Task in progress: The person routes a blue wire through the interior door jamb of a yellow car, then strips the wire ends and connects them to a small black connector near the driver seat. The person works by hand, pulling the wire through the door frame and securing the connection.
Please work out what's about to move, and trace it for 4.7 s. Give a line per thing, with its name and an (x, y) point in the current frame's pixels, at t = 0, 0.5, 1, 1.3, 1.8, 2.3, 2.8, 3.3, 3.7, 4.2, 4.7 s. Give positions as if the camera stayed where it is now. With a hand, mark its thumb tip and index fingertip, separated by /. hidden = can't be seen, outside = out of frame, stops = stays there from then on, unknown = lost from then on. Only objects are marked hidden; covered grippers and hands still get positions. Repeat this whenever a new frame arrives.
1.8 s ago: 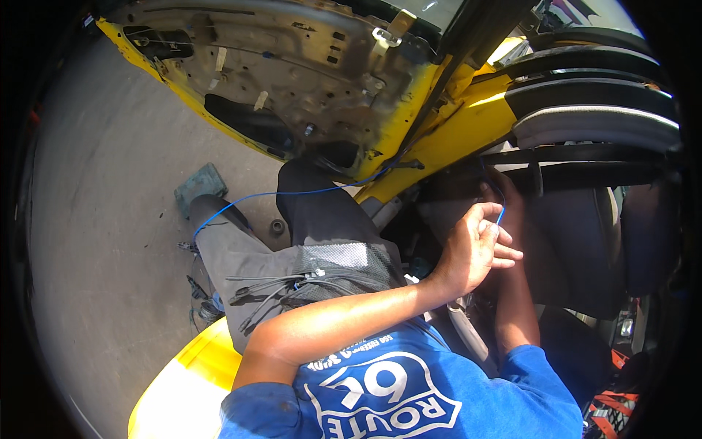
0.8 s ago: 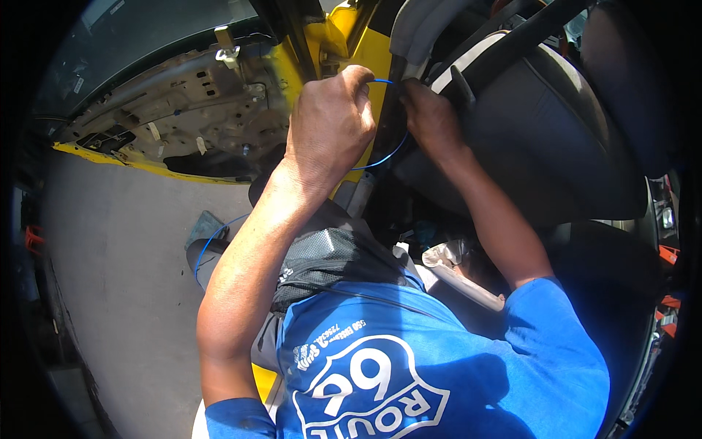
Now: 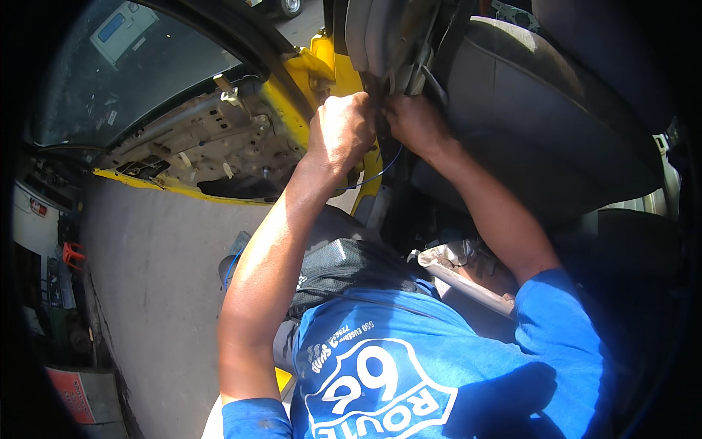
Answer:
thin blue wire: (393, 161) (389, 157) (402, 168) (428, 183) (401, 208) (391, 184) (389, 179) (364, 182) (368, 122) (368, 129) (363, 152)
left hand: (368, 114)/(364, 103) (385, 171)/(380, 167) (386, 179)/(385, 179) (393, 168)/(393, 164) (373, 188)/(373, 182) (372, 159)/(375, 152) (363, 143)/(367, 136) (369, 125)/(372, 125) (334, 137)/(328, 133) (353, 136)/(345, 129) (335, 157)/(334, 153)
right hand: (386, 113)/(385, 107) (394, 125)/(391, 118) (403, 128)/(400, 122) (416, 111)/(410, 103) (416, 121)/(394, 111) (399, 119)/(380, 112) (400, 119)/(373, 113) (385, 126)/(370, 120) (400, 165)/(398, 160) (392, 190)/(391, 189) (380, 182)/(377, 189)

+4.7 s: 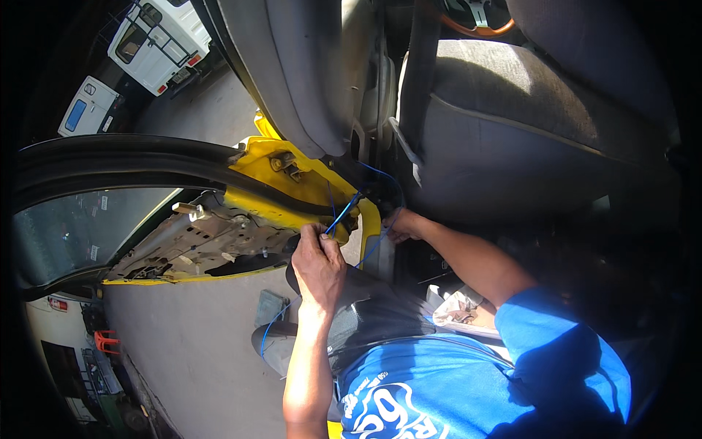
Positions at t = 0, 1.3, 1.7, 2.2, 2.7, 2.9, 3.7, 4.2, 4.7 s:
thin blue wire: (353, 203) (398, 222) (379, 174) (365, 174) (369, 171) (378, 187) (388, 267) (425, 325) (369, 279)
left hand: (325, 234)/(323, 228) (368, 198)/(373, 185) (378, 180)/(374, 186) (377, 178)/(372, 184) (379, 189)/(372, 175) (376, 215)/(365, 195) (424, 201)/(438, 196) (379, 262)/(381, 242) (305, 292)/(301, 284)
right hand: (380, 220)/(379, 226) (376, 156)/(372, 138) (409, 222)/(405, 213) (402, 201)/(394, 198) (398, 199)/(387, 202) (392, 225)/(388, 223) (401, 189)/(395, 169) (423, 186)/(408, 164) (389, 271)/(362, 270)

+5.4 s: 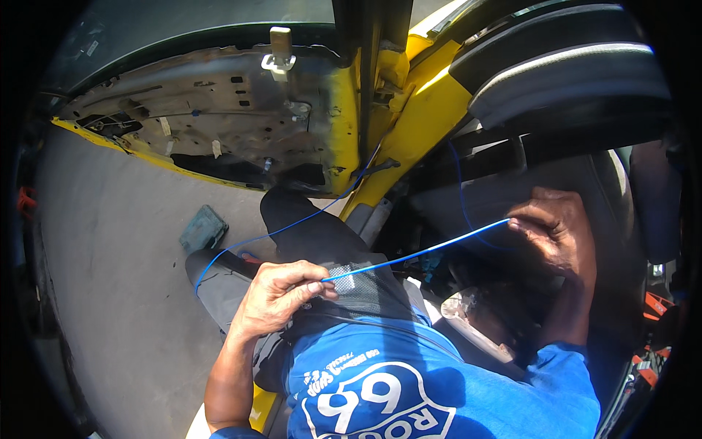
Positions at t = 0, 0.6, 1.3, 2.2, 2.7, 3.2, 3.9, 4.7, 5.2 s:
thin blue wire: (439, 246) (446, 221) (480, 199) (468, 203) (459, 191) (466, 176) (472, 181) (482, 227) (483, 218)
left hand: (326, 297)/(338, 291) (373, 234)/(373, 227) (456, 226)/(463, 213) (426, 235)/(434, 224) (412, 211)/(413, 200) (401, 202)/(405, 197) (398, 198)/(408, 189) (370, 203)/(370, 188) (348, 205)/(347, 195)
right hand: (503, 234)/(504, 226) (515, 215)/(516, 203) (504, 197)/(506, 187) (516, 202)/(517, 193) (512, 199)/(511, 189) (544, 174)/(548, 164) (551, 166)/(552, 159) (569, 137)/(567, 122) (579, 125)/(577, 111)

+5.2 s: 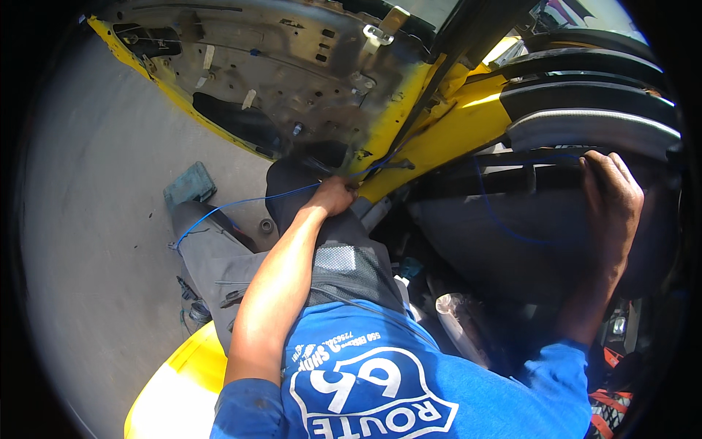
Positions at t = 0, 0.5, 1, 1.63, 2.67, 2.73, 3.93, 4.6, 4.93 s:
thin blue wire: (496, 223) (493, 220) (499, 216) (515, 168) (511, 191) (510, 191) (477, 191) (517, 177) (504, 178)
left hand: (354, 193)/(354, 184) (357, 194)/(357, 185) (414, 186)/(424, 173) (498, 189)/(494, 156) (493, 194)/(478, 162) (492, 193)/(477, 162) (473, 175)/(467, 171) (397, 200)/(391, 199) (393, 205)/(383, 204)
right hand: (586, 166)/(588, 155) (565, 166)/(565, 154) (568, 166)/(566, 154) (562, 170)/(560, 159) (534, 164)/(529, 153) (537, 163)/(532, 151) (486, 168)/(488, 162) (494, 160)/(493, 153) (484, 161)/(475, 149)

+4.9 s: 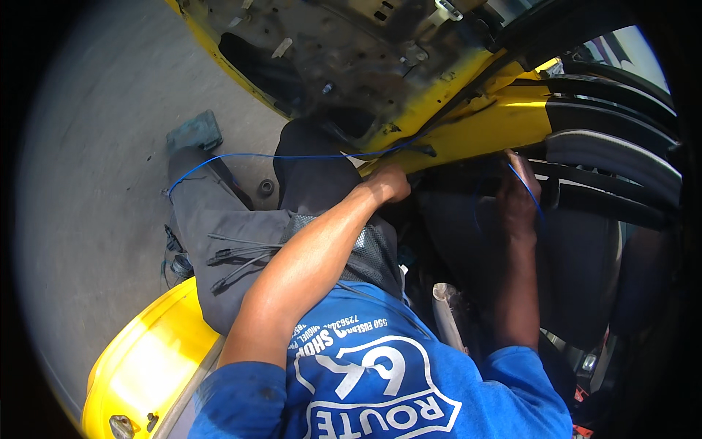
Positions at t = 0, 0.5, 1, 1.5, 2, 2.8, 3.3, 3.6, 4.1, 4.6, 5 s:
thin blue wire: (524, 187) (558, 214) (564, 207) (548, 206) (530, 192) (512, 185) (499, 181) (490, 184) (513, 201) (537, 221) (503, 213)
left hand: (406, 188)/(395, 186) (397, 186)/(393, 183) (462, 181)/(470, 165) (481, 187)/(477, 174) (488, 180)/(479, 178) (430, 230)/(424, 227) (406, 217)/(409, 211) (409, 208)/(410, 201) (498, 165)/(504, 162) (489, 157)/(491, 151) (476, 155)/(474, 144)
right hand: (512, 164)/(506, 150) (550, 181)/(548, 166) (550, 176)/(544, 157) (531, 178)/(525, 157) (513, 167)/(509, 149) (498, 168)/(498, 163) (483, 166)/(487, 167) (476, 165)/(479, 164) (471, 163)/(472, 153) (476, 184)/(472, 173) (493, 251)/(479, 240)

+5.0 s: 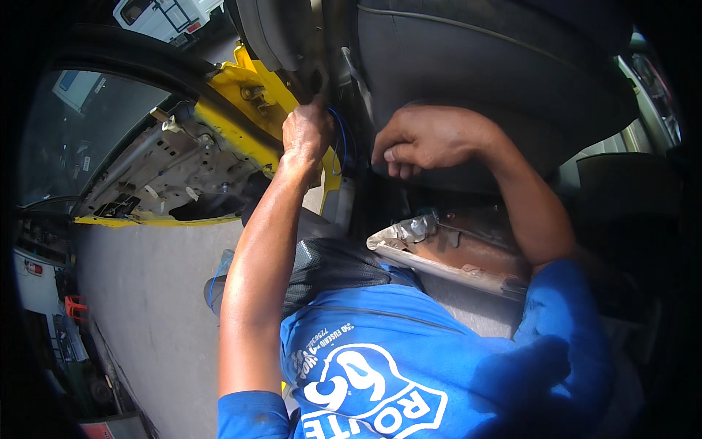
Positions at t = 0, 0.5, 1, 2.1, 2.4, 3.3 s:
thin blue wire: (342, 132) (339, 146) (334, 142) (341, 208) (286, 235) (225, 219)
left hand: (325, 114)/(321, 108) (332, 116)/(326, 113) (308, 148)/(305, 142) (324, 231)/(326, 230) (257, 290)/(254, 295) (197, 288)/(199, 286)
right hand: (394, 158)/(383, 162) (354, 165)/(363, 150) (382, 236)/(383, 238) (339, 139)/(348, 135) (383, 192)/(381, 190) (401, 208)/(400, 206)

